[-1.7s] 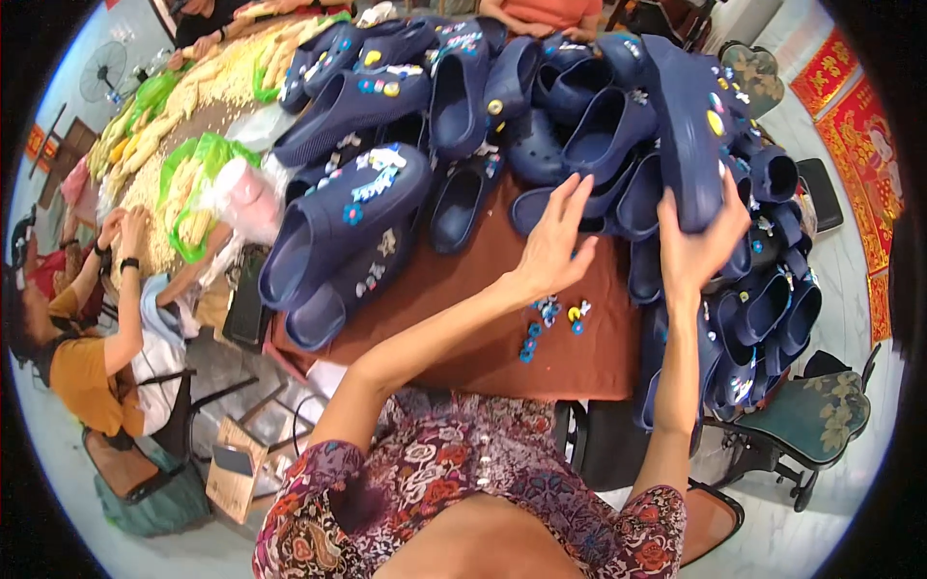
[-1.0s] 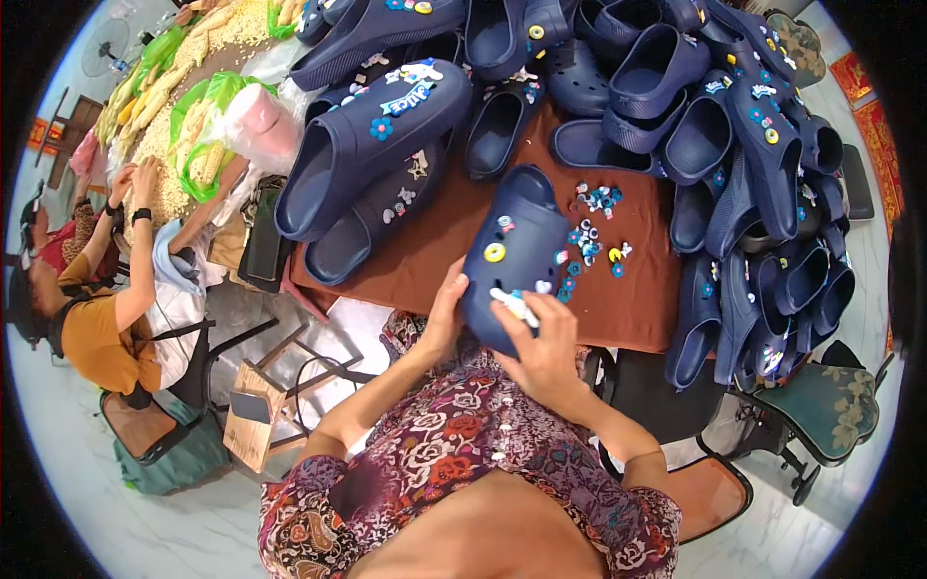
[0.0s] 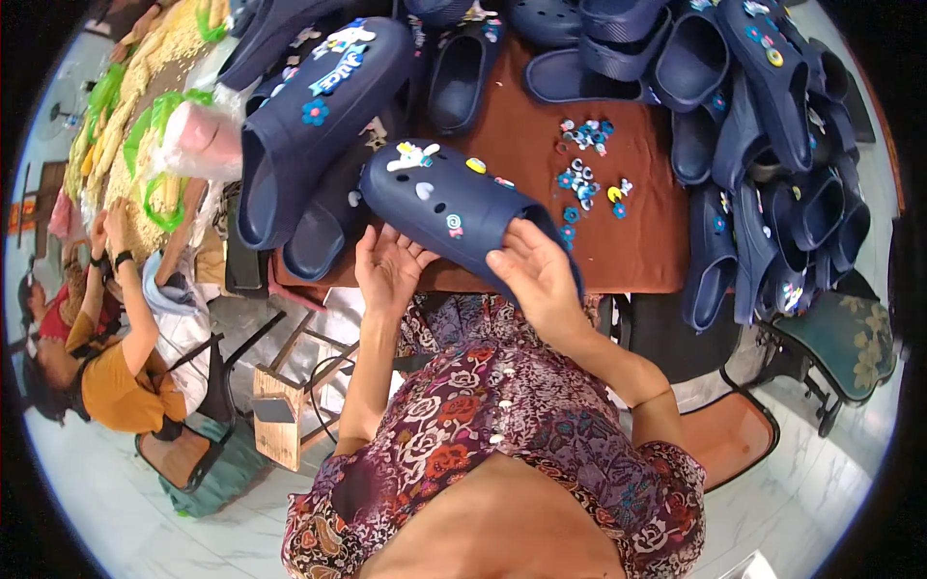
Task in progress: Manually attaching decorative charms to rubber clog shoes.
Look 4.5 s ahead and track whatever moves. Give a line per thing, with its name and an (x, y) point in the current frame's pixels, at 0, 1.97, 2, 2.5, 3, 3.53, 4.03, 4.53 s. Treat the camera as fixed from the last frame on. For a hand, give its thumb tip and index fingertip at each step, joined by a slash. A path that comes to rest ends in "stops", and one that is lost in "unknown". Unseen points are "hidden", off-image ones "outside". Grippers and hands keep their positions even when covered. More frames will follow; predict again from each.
navy clog with white character charm: (461, 214) (468, 225) (470, 227) (468, 228) (473, 236) stops
white tissue: hidden hidden hidden hidden hidden (550, 311) (560, 564) hidden
left hand: (372, 225)/(412, 204) (441, 232)/(429, 205) (440, 232)/(429, 206) (439, 237)/(428, 210) (497, 306)/(499, 279) (541, 321)/(542, 294) (476, 551)/(501, 535) outside
right hand: (492, 254)/(485, 220) (567, 360)/(569, 337) (566, 361)/(569, 337) (562, 350)/(569, 326) (596, 397)/(602, 378) (550, 339)/(555, 304) (483, 466)/(477, 455) (609, 557)/outside

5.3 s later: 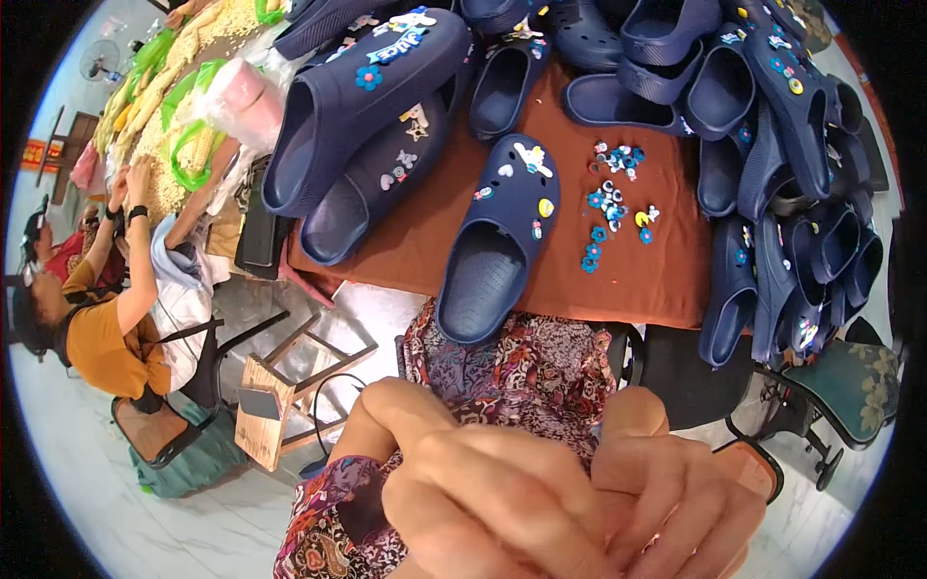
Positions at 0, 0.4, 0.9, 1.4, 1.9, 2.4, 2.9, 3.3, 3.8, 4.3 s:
left hand: outside outside (546, 481)/(565, 462) (578, 393)/(586, 387) (598, 461)/(603, 458) (595, 453)/(600, 452) (589, 455)/(592, 454) (587, 441)/(590, 439) (577, 394)/(586, 385) (509, 284)/(509, 267)
right hand: outside outside (673, 490)/(664, 490) (618, 358)/(613, 361) (593, 399)/(587, 385) (596, 405)/(595, 401) (587, 406)/(583, 408) (597, 396)/(589, 397) (609, 386)/(615, 385) (588, 278)/(595, 255)

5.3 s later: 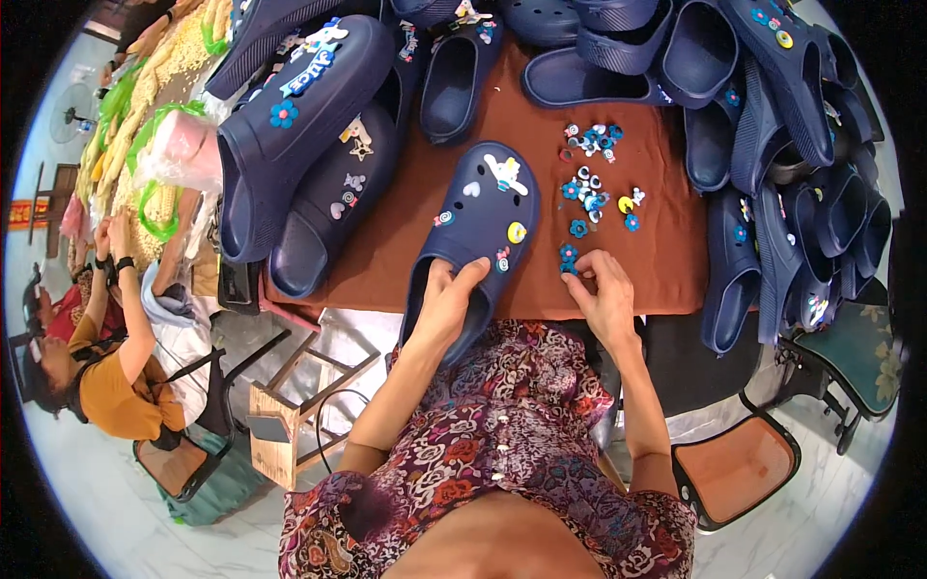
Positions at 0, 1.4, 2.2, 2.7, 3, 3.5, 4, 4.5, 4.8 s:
navy clog with white character charm: (472, 243) (480, 259) (488, 275) (485, 283) (483, 282) (475, 273) (490, 283) stops
blue flower charm: (568, 268) (495, 247) (522, 264) (527, 273) (527, 275) (510, 274) (495, 260) (492, 250) (492, 251)
left hand: (483, 260)/(479, 237) (474, 287)/(487, 256) (511, 302)/(510, 275) (521, 315)/(517, 287) (522, 316)/(519, 290) (503, 309)/(499, 281) (482, 284)/(497, 268) (480, 275)/(497, 254) (474, 272)/(492, 255)
right hand: (569, 277)/(583, 271) (511, 261)/(509, 249) (523, 272)/(530, 244) (528, 284)/(544, 262) (530, 283)/(543, 265) (523, 273)/(523, 261) (552, 236)/(551, 224) (540, 245)/(557, 218) (596, 226)/(596, 213)

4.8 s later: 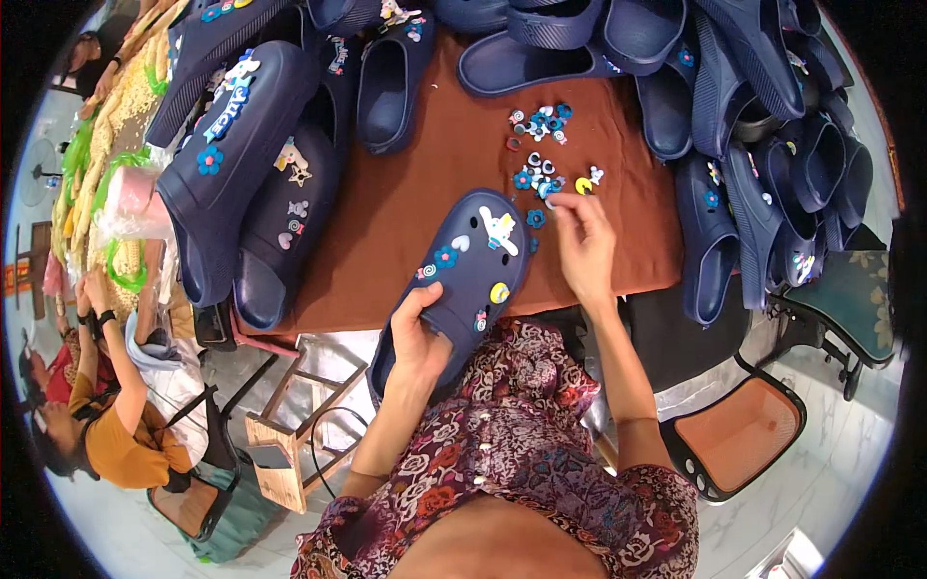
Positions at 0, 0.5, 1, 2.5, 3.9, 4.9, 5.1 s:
navy clog with white character charm: (458, 287) (456, 287) (454, 286) (459, 291) (449, 289) (439, 282) (440, 281)
blue flower charm: (446, 258) (444, 258) (448, 257) (459, 270) (430, 263) (417, 256) (419, 254)
small gray bunny charm: (595, 174) (594, 172) (580, 176) (482, 230) (457, 226) (434, 215) (436, 214)
left hand: (431, 282)/(449, 260) (423, 289)/(445, 259) (434, 300)/(454, 255) (458, 328)/(477, 279) (460, 322)/(449, 288) (458, 312)/(447, 277) (455, 311)/(450, 273)
right hand: (555, 214)/(554, 200) (603, 183)/(605, 169) (580, 184)/(586, 173) (488, 231)/(467, 199) (576, 205)/(566, 181) (576, 197)/(570, 185) (571, 196)/(564, 182)

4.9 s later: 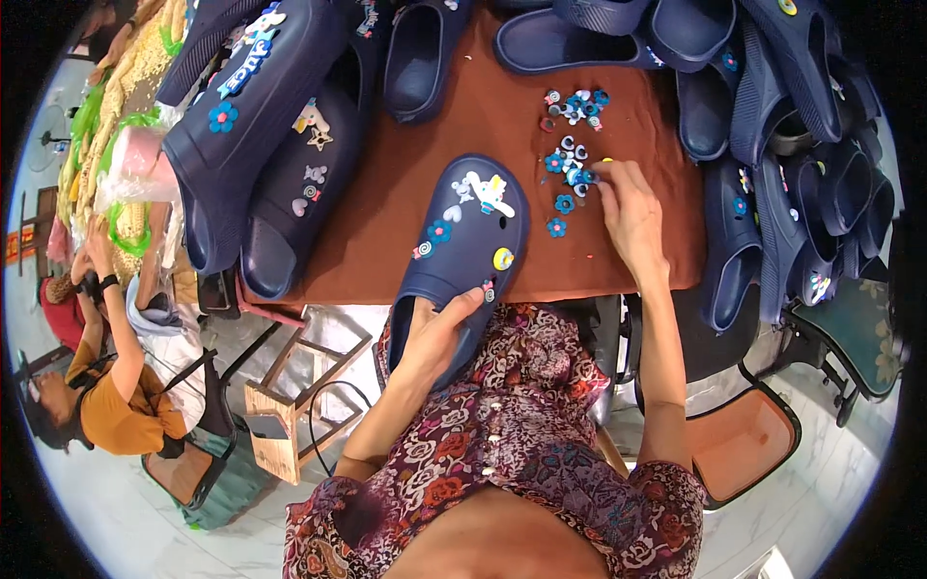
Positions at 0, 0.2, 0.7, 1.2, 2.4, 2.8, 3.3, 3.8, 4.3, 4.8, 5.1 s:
swirl candy charm: hidden (589, 176) (543, 222) (510, 224) (498, 221) (502, 222) (507, 222) stops
swirl candy charm: hidden hidden hidden hidden hidden hidden hidden (596, 132) (514, 274) (500, 283) (496, 281)
left hand: (479, 293)/(468, 255) (476, 293)/(472, 252) (449, 279)/(471, 235) (455, 289)/(473, 239) (453, 292)/(469, 236) (453, 299)/(471, 238) (446, 275)/(468, 247) (499, 292)/(474, 262) (493, 285)/(484, 267) stops
right hand: (608, 186)/(603, 173) (602, 185)/(597, 169) (554, 223)/(546, 212) (517, 227)/(521, 221) (502, 222)/(514, 207) (500, 228)/(512, 215) (597, 137)/(602, 131) (592, 131)/(604, 130) (518, 278)/(517, 264) (504, 285)/(509, 280) (499, 284)/(506, 277)

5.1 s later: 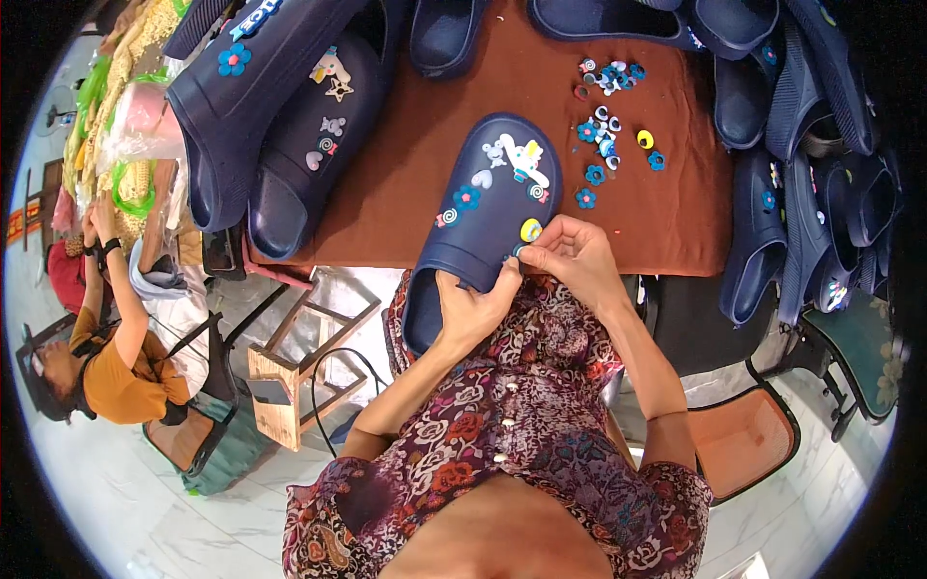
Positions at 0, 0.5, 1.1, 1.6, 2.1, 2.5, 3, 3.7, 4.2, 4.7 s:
navy clog with white character charm: (484, 227) (484, 223) (481, 223) (480, 223) (483, 185) (485, 117) (431, 42) (420, 26) stops
blue flower charm: (466, 198) (467, 188) (466, 190) (467, 187) (458, 163) (465, 61) (387, 15) (396, 16) stops
small gray bunny charm: (494, 153) (492, 148) (492, 148) (496, 147) (492, 107) (509, 9) outside stops
swirl candy charm: (539, 193) (537, 185) (536, 187) (539, 186) (549, 150) (574, 65) outside outside hidden hidden
swirl candy charm: (519, 250) (525, 246) (523, 246) (524, 245) (534, 221) (553, 143) (471, 47) hidden hidden hidden
left hand: (512, 259)/(500, 233) (499, 282)/(486, 245) (500, 267)/(486, 236) (486, 246)/(493, 218) (481, 236)/(487, 200) (497, 156)/(495, 110) (438, 108)/(426, 67) outside outside outside
right hand: (522, 254)/(529, 247) (533, 266)/(538, 248) (547, 237)/(555, 214) (537, 234)/(542, 216) (518, 291)/(537, 246) (478, 262)/(505, 208) (452, 164)/(482, 112) (614, 79)/(626, 59) (642, 39)/(665, 16) (617, 5)/outside

